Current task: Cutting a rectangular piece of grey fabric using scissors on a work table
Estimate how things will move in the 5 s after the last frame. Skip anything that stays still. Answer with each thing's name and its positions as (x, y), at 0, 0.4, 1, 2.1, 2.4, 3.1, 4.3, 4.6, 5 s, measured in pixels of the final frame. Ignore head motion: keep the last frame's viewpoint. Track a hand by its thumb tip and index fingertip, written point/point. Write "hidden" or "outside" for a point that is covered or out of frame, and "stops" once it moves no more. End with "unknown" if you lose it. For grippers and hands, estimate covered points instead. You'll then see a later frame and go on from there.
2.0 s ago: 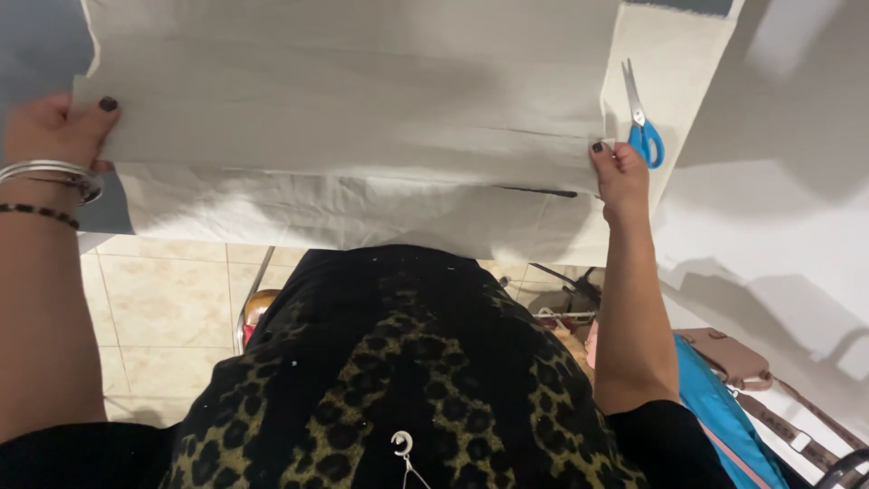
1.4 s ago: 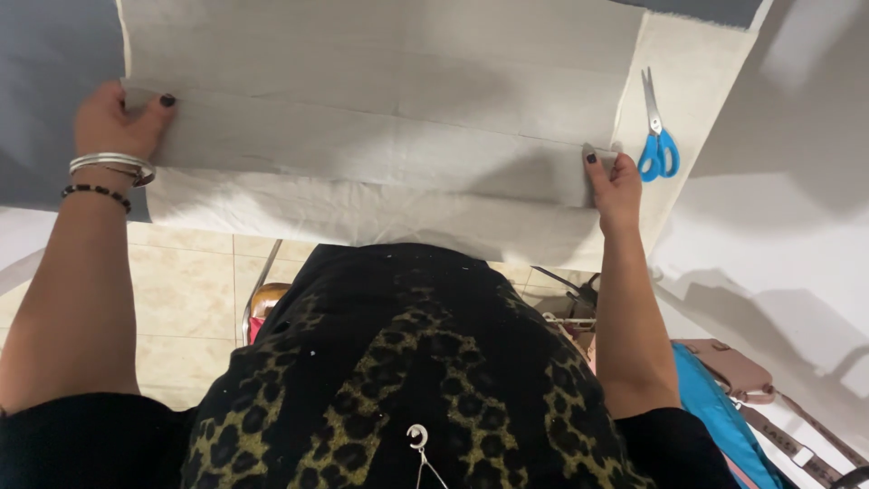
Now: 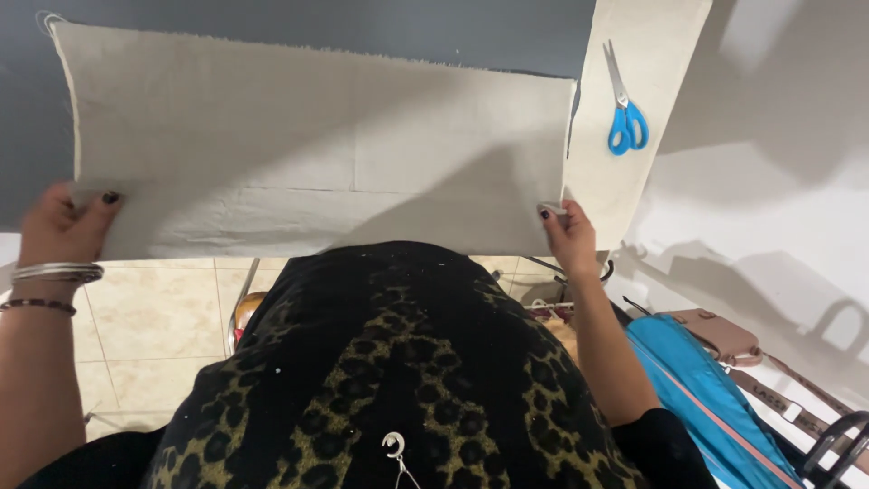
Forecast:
grey rectangular fabric piece: (326, 152) (345, 153) (338, 163) (341, 96) (334, 83) (339, 49) (352, 21) (343, 55) (331, 71)
left hand: (117, 197)/(105, 197) (139, 200)/(130, 198) (136, 208)/(109, 198) (124, 90)/(105, 87) (117, 78)/(99, 62) (104, 29)/(78, 17) (83, 121)/(109, 94) (82, 144)/(110, 132) (95, 163)/(106, 149)
right hand: (547, 212)/(550, 208) (553, 211)/(560, 209) (548, 219)/(559, 208) (565, 154)/(578, 150) (566, 147)/(577, 144) (571, 102)/(581, 95) (621, 95)/(628, 97) (576, 181)/(583, 186) (537, 154)/(547, 151)

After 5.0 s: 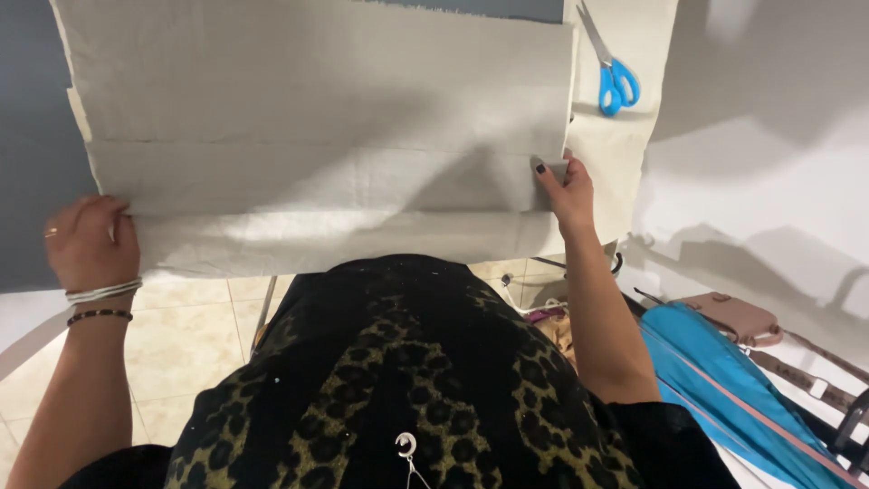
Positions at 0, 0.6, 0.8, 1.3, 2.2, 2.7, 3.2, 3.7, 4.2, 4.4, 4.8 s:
grey rectangular fabric piece: (333, 109) (371, 123) (367, 117) (368, 116) (374, 121) (337, 110) (307, 122) (335, 149) outside outside (80, 253)
left hand: (115, 217)/(125, 203) (144, 190)/(113, 181) (147, 197)/(115, 177) (131, 178)/(114, 158) (125, 175)/(126, 180) (138, 184)/(109, 183) (143, 199)/(139, 197) (116, 273)/(119, 274) outside outside outside
right hand: (541, 168)/(551, 163) (547, 160)/(561, 151) (549, 158)/(561, 148) (552, 157)/(565, 150) (560, 159)/(572, 157) (467, 136)/(485, 127) unknown

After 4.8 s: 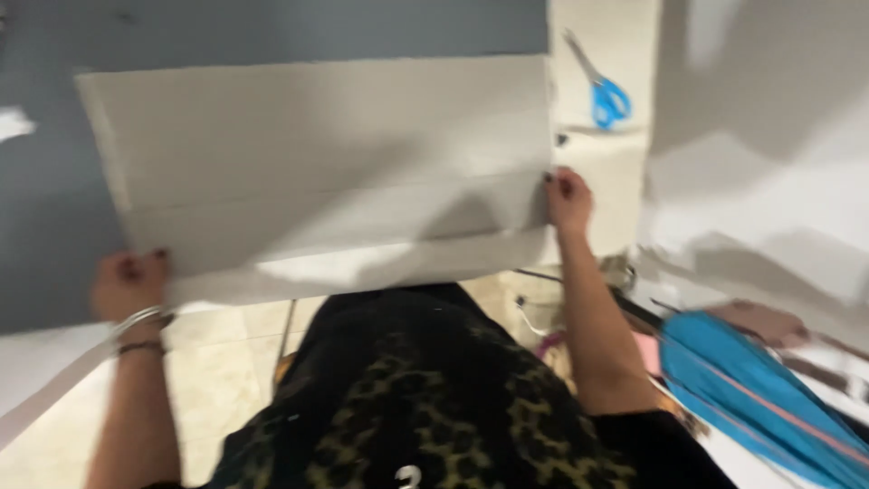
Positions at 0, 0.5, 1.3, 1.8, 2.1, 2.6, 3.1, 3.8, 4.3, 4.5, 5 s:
grey rectangular fabric piece: (339, 160) (552, 217) (548, 210) (527, 200) (552, 203) (552, 209) (544, 206) (559, 209) (569, 203) (568, 202) (550, 206)
left hand: (162, 248)/(146, 254) (367, 166)/(364, 163) (352, 187)/(344, 178) (327, 178)/(328, 168) (401, 190)/(399, 152) (400, 191)/(387, 152) (407, 213)/(387, 156) (395, 229)/(425, 202) (397, 193)/(414, 190) (397, 198)/(412, 192) (393, 219)/(411, 199)
right hand: (555, 185)/(560, 181) (692, 335)/(702, 342) (680, 340)/(693, 352) (675, 337)/(689, 338) (681, 334)/(690, 335) (689, 331)/(695, 331) (657, 358)/(666, 356) (696, 359)/(716, 351) (750, 305)/(736, 301) (752, 310)/(730, 309) (664, 369)/(675, 364)

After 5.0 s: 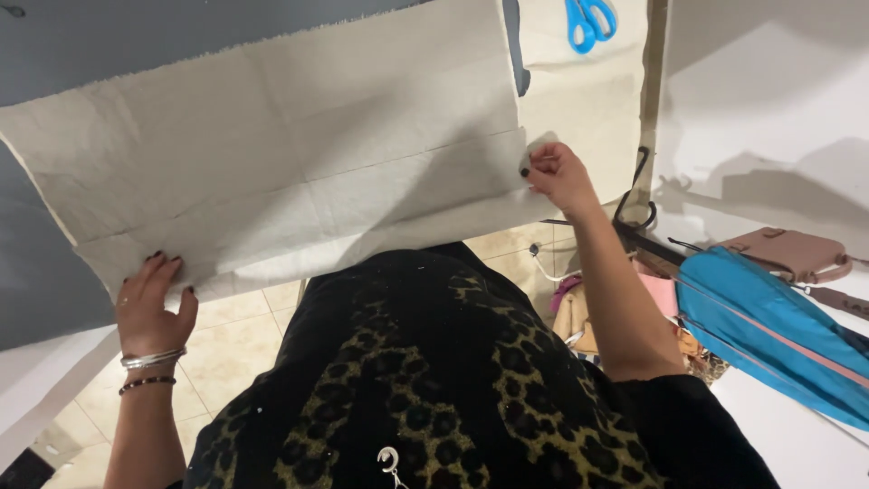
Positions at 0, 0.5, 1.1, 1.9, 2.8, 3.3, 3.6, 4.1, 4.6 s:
grey rectangular fabric piece: (288, 143) (288, 149) (293, 148) (287, 150) (310, 149) (303, 157) (301, 156) (302, 149) (306, 150)
left hand: (184, 291)/(177, 260) (158, 282)/(101, 270) (108, 239)/(84, 246) (69, 196)/(58, 195) (143, 295)/(88, 283) (133, 294)/(127, 304) (126, 298)/(100, 309) (134, 282)/(135, 294) (126, 291)/(133, 301)
right hand: (526, 172)/(533, 158) (521, 155)/(533, 137) (518, 101)/(519, 96) (509, 81)/(514, 73) (523, 163)/(529, 159) (503, 175)/(539, 189) (505, 173)/(516, 178) (511, 170)/(523, 177) (513, 167)/(528, 173)

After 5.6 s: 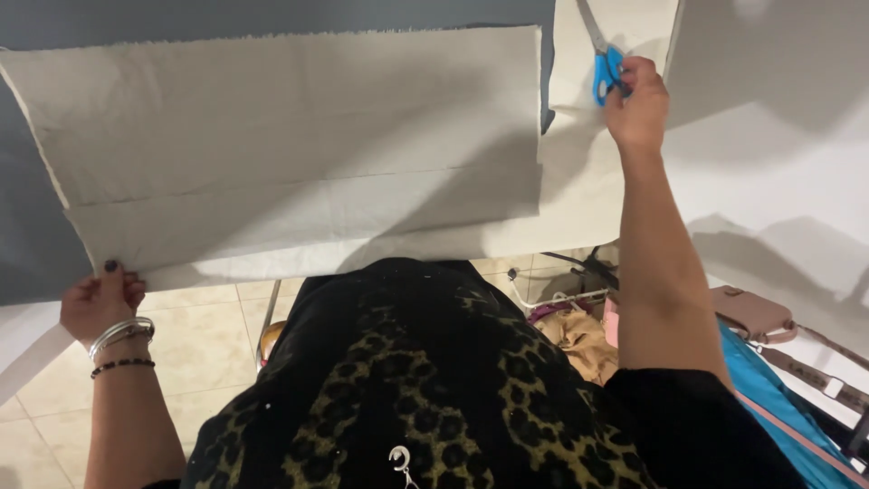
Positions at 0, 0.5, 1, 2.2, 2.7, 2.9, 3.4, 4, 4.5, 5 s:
grey rectangular fabric piece: (299, 143) (322, 142) (65, 215) stops
blue-handled scissors: (604, 56) (607, 55) (573, 173) (115, 350) (12, 328) (8, 310) (33, 293) (32, 293) (47, 291) (62, 287)
left hand: (114, 259)/(111, 278) (121, 262)/(103, 250) (143, 243)/(165, 233) (49, 268)/(72, 270) (136, 270)/(174, 272) (129, 264)/(169, 269) (119, 256)/(164, 258) (99, 257)/(137, 251) (93, 258)/(131, 257) (91, 257)/(133, 256)
right hand: (621, 90)/(626, 63) (614, 88)/(626, 53) (528, 197)/(549, 169) (38, 373)/(81, 345) outside outside outside outside outside outside

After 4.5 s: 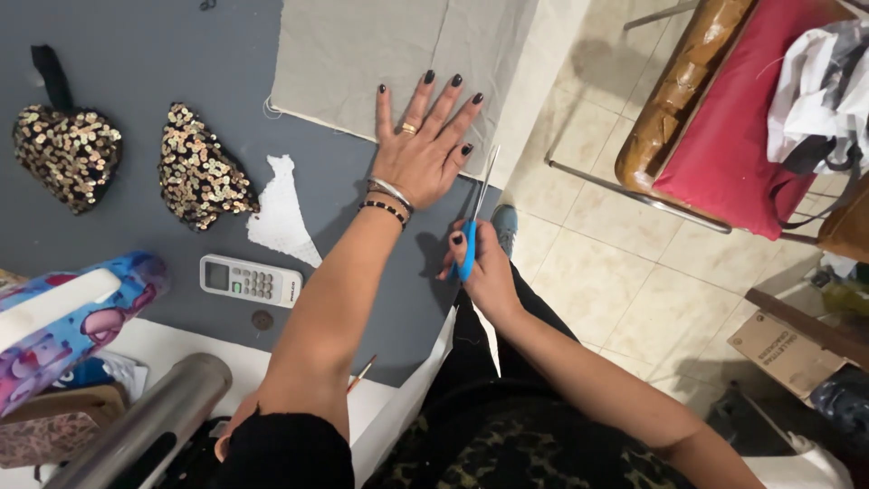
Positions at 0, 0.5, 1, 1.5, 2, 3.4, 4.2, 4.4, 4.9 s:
blue-handled scissors: (474, 221) (477, 209) (478, 204) (481, 194) (483, 182) (501, 138) (516, 114) (521, 96) (521, 77)
left hand: (462, 144)/(478, 100) (461, 144)/(479, 101) (457, 156)/(472, 112) (448, 207)/(457, 157) (448, 214)/(455, 155) (456, 222)/(446, 161) (461, 222)/(463, 155) (459, 219)/(462, 150) (457, 211)/(460, 142)
right hand: (453, 234)/(455, 233) (455, 220)/(456, 223) (455, 213)/(459, 216) (457, 200)/(458, 205) (461, 185)/(463, 201) (479, 142)/(482, 160) (497, 117)/(493, 138) (500, 105)/(495, 125) (504, 87)/(499, 105)

